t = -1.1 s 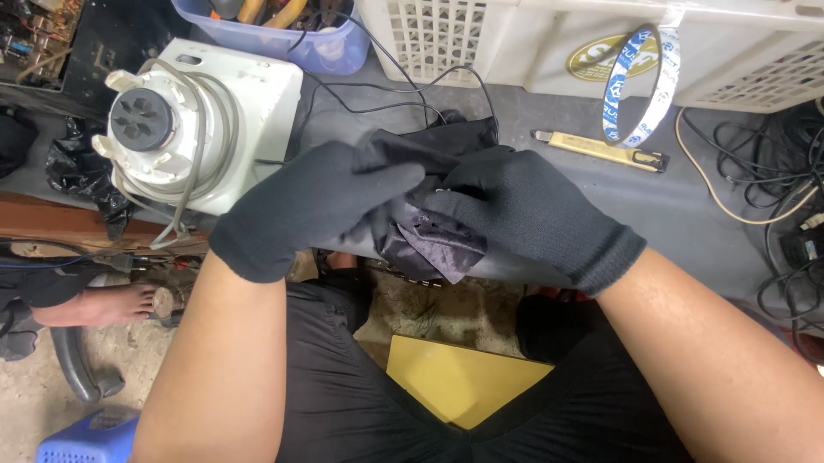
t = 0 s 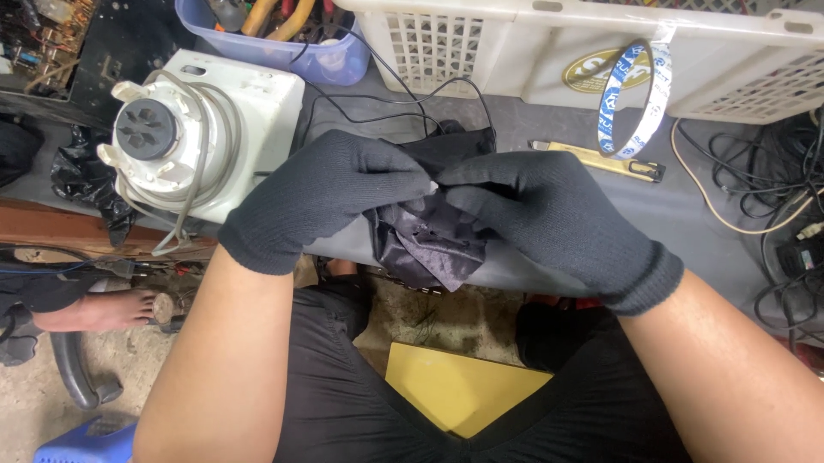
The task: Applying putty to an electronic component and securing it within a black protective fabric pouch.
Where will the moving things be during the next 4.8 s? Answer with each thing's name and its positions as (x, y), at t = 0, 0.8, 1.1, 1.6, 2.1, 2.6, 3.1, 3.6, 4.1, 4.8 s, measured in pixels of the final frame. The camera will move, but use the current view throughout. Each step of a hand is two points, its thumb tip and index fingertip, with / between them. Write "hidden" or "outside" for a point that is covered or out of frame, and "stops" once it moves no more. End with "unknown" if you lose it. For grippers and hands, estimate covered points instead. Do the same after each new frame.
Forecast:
black fabric pouch: (433, 216) (433, 216) (433, 216) (433, 216) (443, 207) (448, 210) (450, 211) (451, 217) (454, 222) (460, 212)
small pale bit of putty: (433, 186) (447, 176) (443, 178) (449, 180) (418, 297) (426, 318) hidden hidden hidden hidden
left hand: (420, 189)/(436, 187) (436, 176)/(448, 189) (435, 181)/(446, 191) (438, 176)/(445, 193) (427, 158)/(444, 178) (429, 161)/(442, 179) (435, 169)/(447, 186) (441, 183)/(448, 197) (466, 214)/(469, 234) (526, 262)/(506, 282)
right hand: (454, 193)/(440, 181) (454, 181)/(445, 184) (454, 185)/(442, 185) (460, 185)/(463, 195) (418, 296)/(437, 308) (443, 311)/(431, 321) (445, 309)/(455, 315) (446, 307)/(442, 313) (480, 309)/(443, 288) (519, 344)/(495, 309)

